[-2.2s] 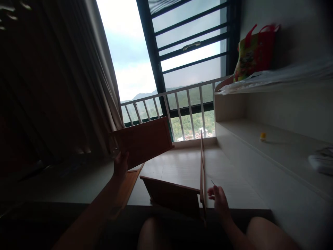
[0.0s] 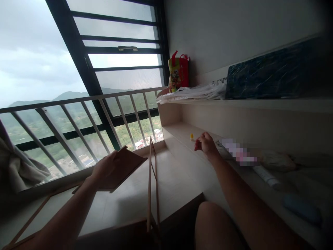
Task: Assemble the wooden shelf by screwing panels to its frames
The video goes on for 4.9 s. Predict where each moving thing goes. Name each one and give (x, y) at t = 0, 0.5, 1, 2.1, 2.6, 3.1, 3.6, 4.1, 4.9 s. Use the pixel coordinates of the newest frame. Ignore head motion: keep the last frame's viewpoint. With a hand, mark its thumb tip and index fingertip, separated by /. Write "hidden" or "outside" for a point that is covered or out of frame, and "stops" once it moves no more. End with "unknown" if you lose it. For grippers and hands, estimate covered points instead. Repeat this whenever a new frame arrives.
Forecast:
brown wooden shelf panel: (119, 170) (121, 182) (127, 181) (131, 177) (128, 176) (127, 177) (127, 176) (133, 172) (133, 171)
left hand: (120, 158)/(119, 155) (129, 169)/(130, 164) (137, 170)/(139, 167) (139, 167)/(141, 164) (150, 159)/(150, 164) (154, 162)/(152, 163) (152, 165)/(150, 167) stops
right hand: (199, 137)/(202, 137) (209, 139)/(208, 138) unknown

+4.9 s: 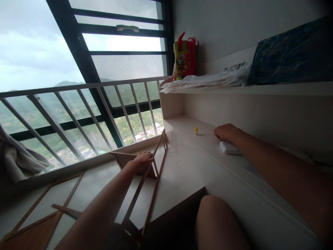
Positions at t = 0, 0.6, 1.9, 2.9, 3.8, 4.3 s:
right hand: (223, 139)/(221, 140) (206, 129)/(206, 127) (157, 158)/(157, 159) (156, 157)/(157, 163) (157, 158)/(156, 165) (159, 156)/(157, 163)

